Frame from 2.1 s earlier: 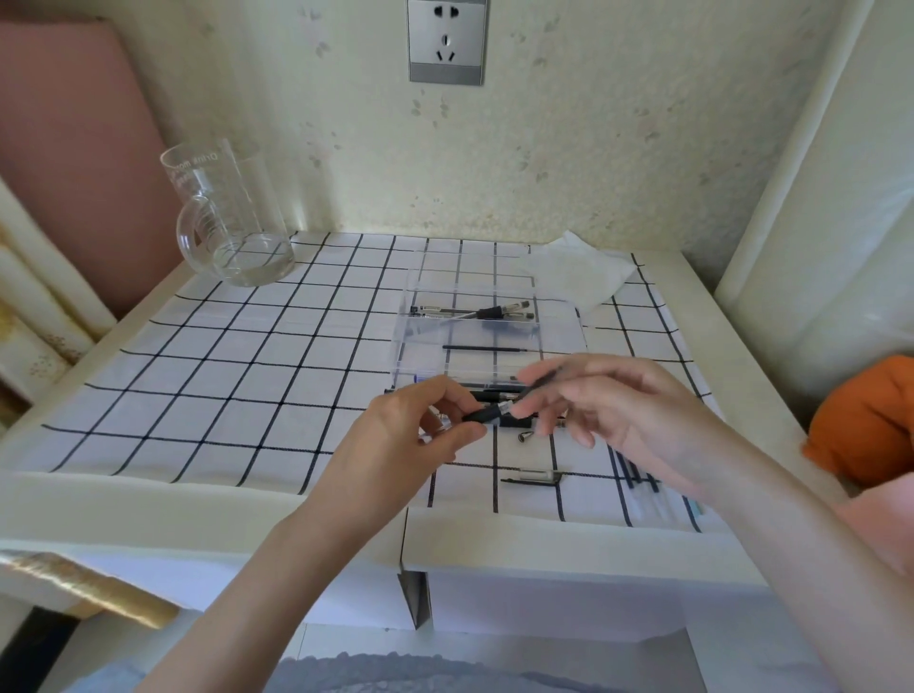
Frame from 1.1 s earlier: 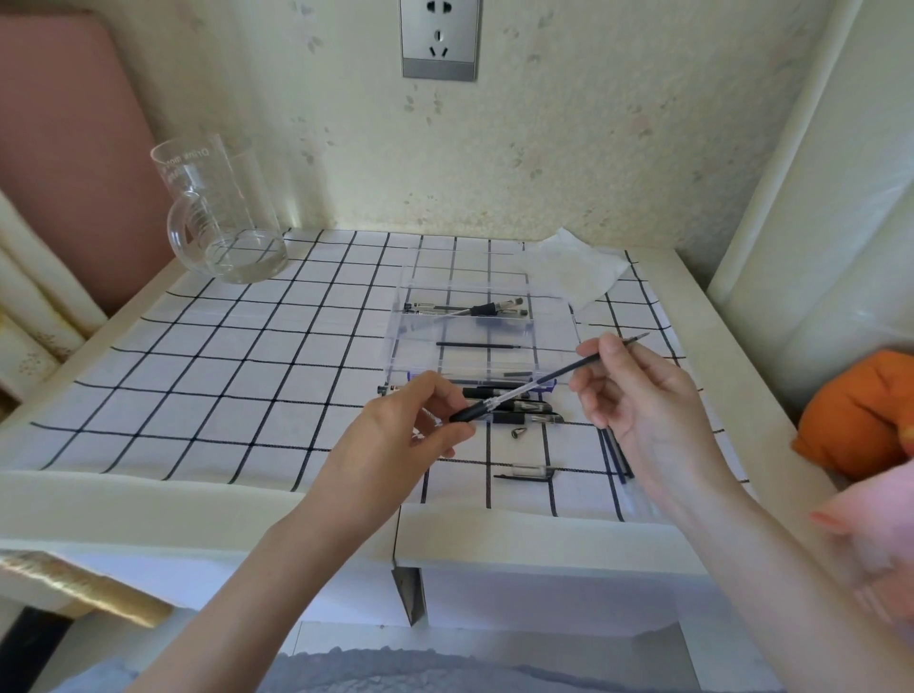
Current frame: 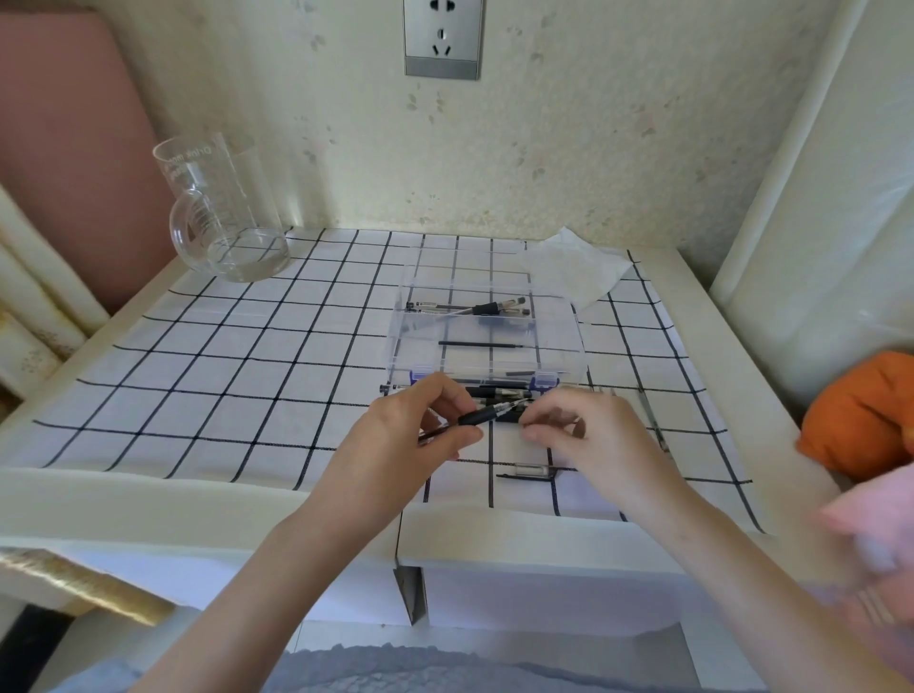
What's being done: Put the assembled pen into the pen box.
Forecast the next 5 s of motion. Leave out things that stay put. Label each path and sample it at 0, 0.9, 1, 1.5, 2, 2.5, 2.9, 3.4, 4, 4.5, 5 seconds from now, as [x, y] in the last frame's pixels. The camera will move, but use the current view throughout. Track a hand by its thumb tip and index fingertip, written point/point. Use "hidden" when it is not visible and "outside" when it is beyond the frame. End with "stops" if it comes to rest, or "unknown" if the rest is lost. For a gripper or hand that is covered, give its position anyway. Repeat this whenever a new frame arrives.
clear pen with black grip: [463, 420] [490, 422] [491, 424] [469, 429] [470, 423] [474, 419] [471, 415] [474, 414] [485, 429] [467, 289] [484, 307]
metal pen tip: [526, 432] [516, 414] [514, 418] [513, 416] [517, 412] [518, 412] [513, 408] hidden hidden hidden hidden
clear pen cap with black clip: [528, 472] [528, 472] [528, 472] [528, 472] [528, 472] [528, 472] [526, 461] [550, 403] [537, 423] hidden hidden
left hand: [481, 429]/[475, 418] [486, 418]/[499, 417] [482, 419]/[500, 428] [491, 441]/[496, 415] [499, 428]/[487, 417] [480, 423]/[489, 412] [477, 421]/[486, 411] [478, 422]/[488, 411] [481, 432]/[499, 427] [466, 296]/[467, 285] [480, 315]/[480, 303]
right hand: [523, 433]/[519, 429] [510, 427]/[516, 413] [508, 425]/[514, 416] [519, 418]/[515, 415] [523, 403]/[517, 411] [521, 402]/[518, 399] [523, 471]/[528, 455] [557, 404]/[543, 394] [531, 432]/[520, 418] [579, 365]/[555, 380] [564, 376]/[542, 391]

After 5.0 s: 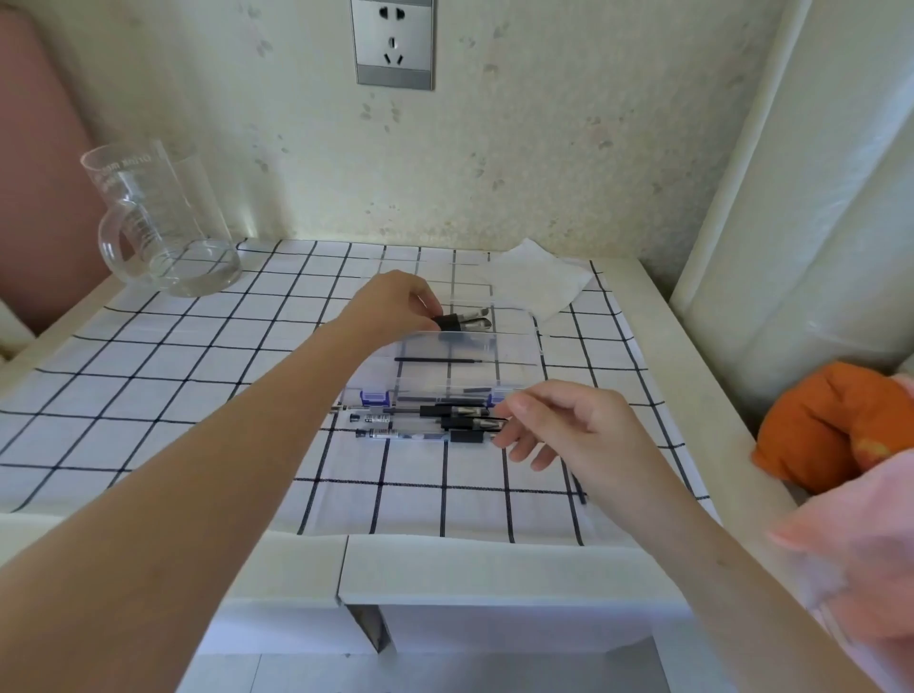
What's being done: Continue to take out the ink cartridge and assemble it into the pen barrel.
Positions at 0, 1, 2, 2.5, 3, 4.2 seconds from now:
clear pen with black grip: [434, 434] [438, 447] [424, 478] [394, 468] [415, 483] [414, 470]
clear pen cap with black clip: hidden [498, 446] [478, 464] [489, 477] hidden [491, 485]
metal pen tip: hidden hidden hidden [438, 457] [460, 480] [476, 464]
left hand: [437, 329]/[438, 317] [434, 461]/[439, 441] [481, 470]/[473, 469] [433, 467]/[423, 450] [459, 491]/[448, 481] [449, 484]/[430, 460]
right hand: [514, 396]/[492, 411] [519, 424]/[504, 435] [476, 464]/[464, 486] [486, 492]/[481, 473] [461, 472]/[455, 480] [476, 472]/[476, 458]

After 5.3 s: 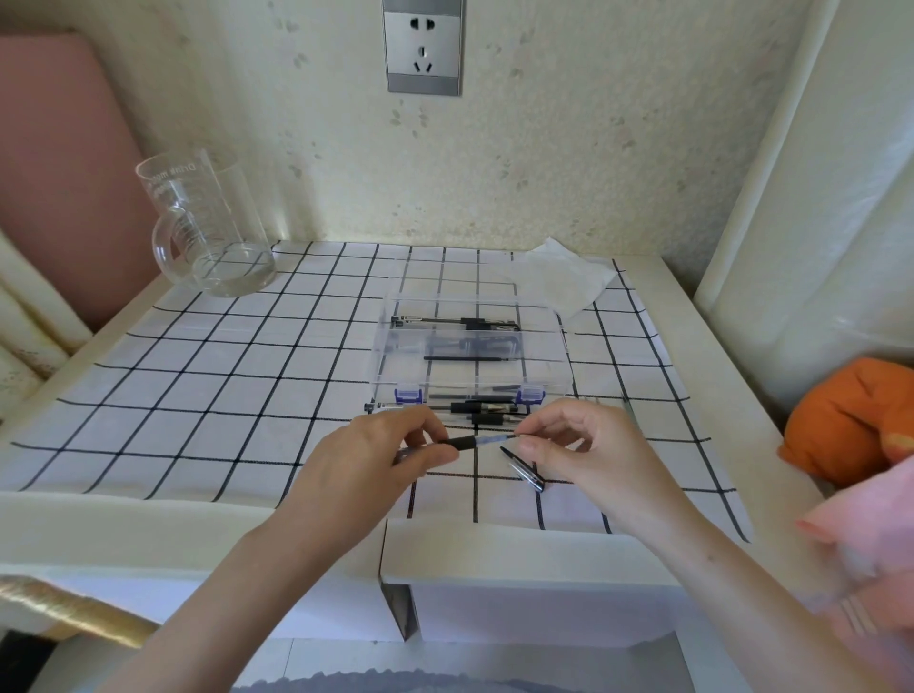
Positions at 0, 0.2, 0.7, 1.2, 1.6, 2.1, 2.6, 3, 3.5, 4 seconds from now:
clear pen with black grip: [446, 444] [441, 446] [441, 431] [464, 453] [460, 457] [461, 453] [461, 452] [458, 448] [454, 435] [454, 437]
metal pen tip: [521, 436] [522, 439] [520, 460] [519, 481] stops
blue ink refill: [490, 439] [486, 442] [473, 409] [496, 435] [623, 429] [605, 474] stops
black ink refill: [507, 387] [507, 387] [507, 387] [507, 387] [507, 387] [507, 387] [507, 385] [500, 363] [555, 385] [560, 378]
left hand: [459, 445]/[449, 449] [451, 448]/[446, 448] [452, 437]/[441, 439] [483, 460]/[470, 462] [479, 464]/[468, 462] [478, 458]/[469, 458] [479, 461]/[468, 461] [474, 453]/[463, 456] [468, 443]/[457, 445] [469, 446]/[458, 448]
right hand: [516, 444]/[515, 437] [515, 443]/[516, 441] [492, 479]/[490, 458] [501, 428]/[491, 424] [636, 347]/[627, 360] [545, 358]/[536, 346] [489, 363]/[523, 390] [501, 362]/[499, 360] [588, 356]/[558, 368] [599, 343]/[571, 359]

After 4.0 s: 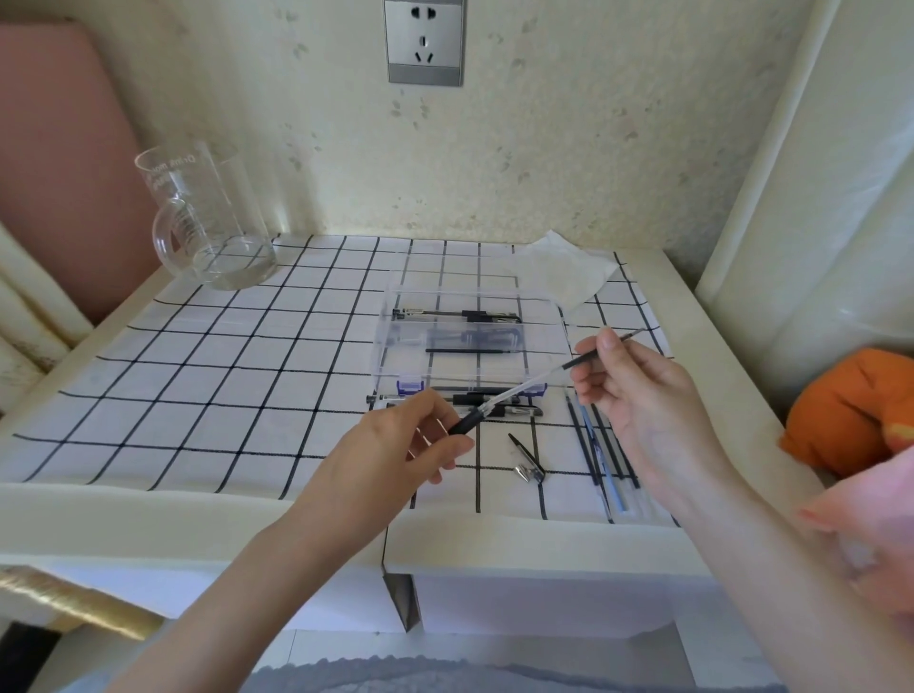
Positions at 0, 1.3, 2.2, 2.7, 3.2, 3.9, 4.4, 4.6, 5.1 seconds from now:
clear pen with black grip: [457, 427] [446, 428] [460, 428] [473, 426] [461, 431] [481, 437] [464, 435] [458, 428] [450, 425]
clear pen cap with black clip: [528, 459] [528, 459] [528, 459] [528, 459] [528, 459] [528, 459] [528, 459] [528, 459] [538, 431]
metal pen tip: [521, 472] [518, 423] [502, 421] [504, 417] [503, 425] [509, 433] [507, 433] [506, 425] [499, 421]
left hand: [472, 437]/[461, 438] [468, 433]/[460, 435] [478, 433]/[475, 436] [480, 430]/[486, 429] [476, 441]/[480, 431] [484, 437]/[485, 452] [482, 442]/[488, 435] [476, 438]/[479, 426] [469, 435]/[472, 425]
right hand: [601, 333]/[574, 349] [517, 425]/[511, 423] [507, 423]/[495, 415] [510, 416]/[499, 419] [508, 422]/[498, 426] [502, 410]/[505, 453] [501, 410]/[510, 455] [520, 390]/[521, 430] [520, 437]/[530, 431]

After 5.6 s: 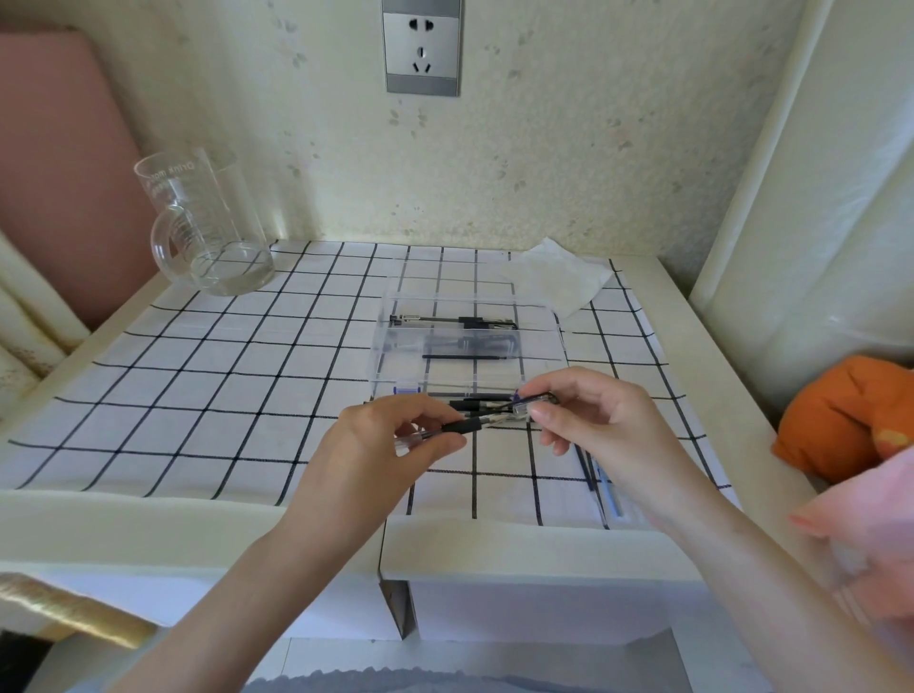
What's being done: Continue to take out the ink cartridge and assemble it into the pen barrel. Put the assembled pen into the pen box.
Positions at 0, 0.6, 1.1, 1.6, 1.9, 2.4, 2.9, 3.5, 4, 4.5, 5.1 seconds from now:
clear pen with black grip: [447, 427] [459, 450] [441, 338] [471, 322] [455, 321] stops
clear pen cap with black clip: [526, 404] [511, 438] hidden hidden hidden hidden hidden hidden hidden hidden hidden
clear pen with black grip: [463, 415] [463, 415] [463, 415] [463, 415] [463, 415] [465, 416] [469, 446] [462, 461] [467, 457] [474, 459] [467, 453]
clear pen cap with black clip: hidden hidden hidden hidden hidden [519, 417] [527, 445] [509, 448] [510, 449] [506, 450] [514, 438]
left hand: [463, 438]/[466, 426] [468, 458]/[477, 465] [446, 347]/[456, 336] [466, 311]/[474, 310] [472, 335]/[484, 334] [438, 440]/[456, 416] [461, 440]/[465, 439] [511, 453]/[501, 450] [515, 453]/[500, 441] [512, 456]/[493, 464] [518, 454]/[501, 441]
right hand: [532, 409]/[519, 397] [503, 446]/[495, 434] [545, 403]/[531, 411] [536, 406]/[520, 420] [550, 402]/[534, 410] [552, 408]/[534, 412] [518, 449]/[507, 436] [509, 449]/[494, 458] [512, 448]/[499, 458] [507, 449]/[494, 460] [514, 445]/[504, 449]

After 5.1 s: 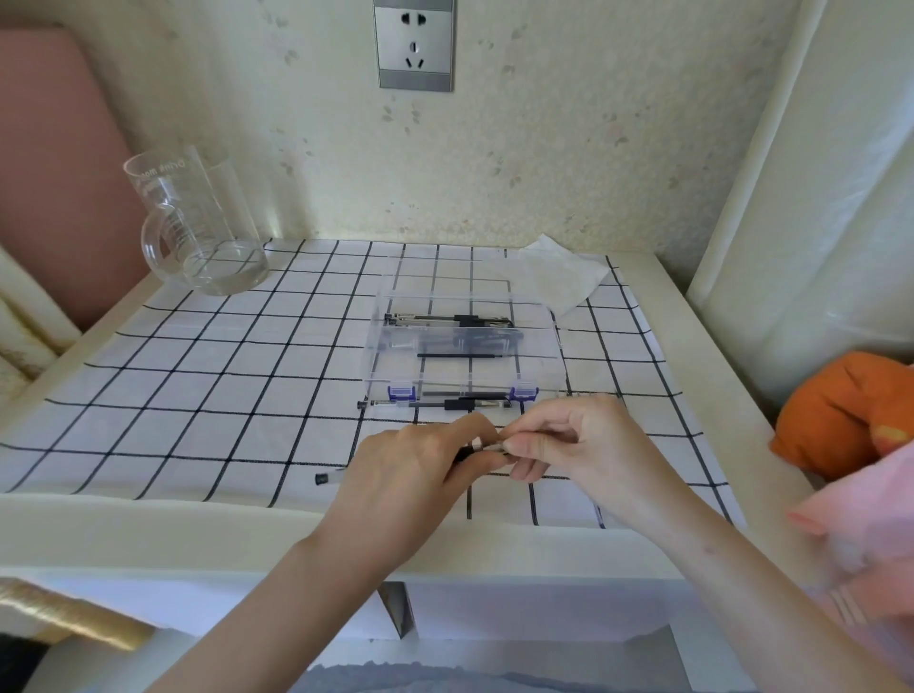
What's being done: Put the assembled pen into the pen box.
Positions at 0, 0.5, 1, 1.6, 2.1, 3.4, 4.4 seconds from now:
clear pen with black grip: [460, 453] [438, 438] [463, 440] [448, 445] [462, 442] [441, 422] [458, 452]
clear pen cap with black clip: [508, 437] [500, 461] [496, 454] stops
metal pen tip: hidden [478, 428] [497, 436] [501, 436] [506, 436] [510, 470] [513, 473]
used ink refill: hidden hidden hidden hidden hidden [482, 403] [614, 415]
left hand: [512, 454]/[496, 440] [466, 437]/[461, 421] [481, 441]/[476, 433] [482, 459]/[470, 420] [471, 445]/[460, 452] [445, 428]/[448, 422] [466, 457]/[466, 452]
right hand: [508, 445]/[499, 449] [497, 464]/[494, 455] [495, 437]/[494, 440] [498, 447]/[495, 435] [503, 446]/[499, 432] [503, 472]/[487, 460] [620, 358]/[611, 365]

